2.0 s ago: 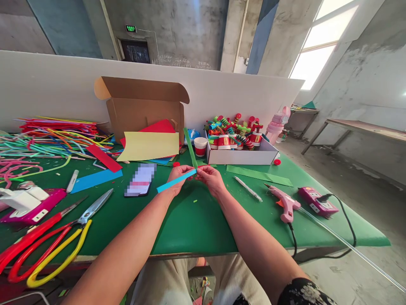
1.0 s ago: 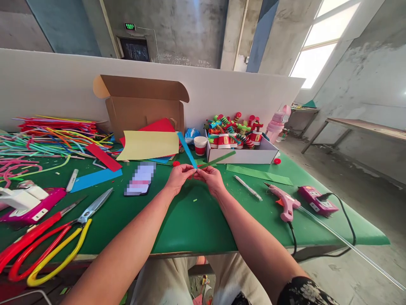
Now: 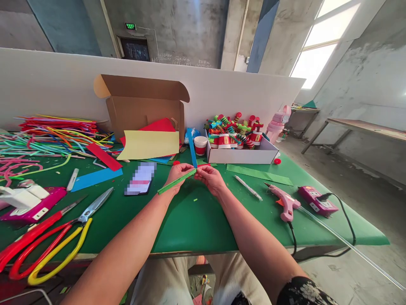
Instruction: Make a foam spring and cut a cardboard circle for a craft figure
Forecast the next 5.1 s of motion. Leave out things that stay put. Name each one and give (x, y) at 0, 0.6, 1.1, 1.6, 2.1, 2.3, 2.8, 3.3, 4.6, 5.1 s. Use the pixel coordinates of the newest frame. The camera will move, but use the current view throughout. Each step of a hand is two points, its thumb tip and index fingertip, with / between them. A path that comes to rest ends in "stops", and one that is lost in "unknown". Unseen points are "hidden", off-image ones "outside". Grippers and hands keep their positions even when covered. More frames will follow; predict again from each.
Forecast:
left hand: (199, 168)/(195, 169) (199, 169)/(197, 168) (198, 167)/(195, 169) (187, 160)/(185, 163) (197, 166)/(195, 165) (200, 169)/(197, 169) (202, 170)/(194, 174) (199, 173)/(193, 176) (198, 167)/(193, 169) (202, 173)/(197, 172)
right hand: (197, 168)/(198, 170) (197, 167)/(199, 168) (197, 167)/(200, 169) (207, 163)/(211, 166) (201, 166)/(203, 167) (196, 171)/(199, 172) (196, 167)/(198, 172) (222, 155)/(222, 162) (197, 168)/(199, 169) (197, 169)/(200, 170)

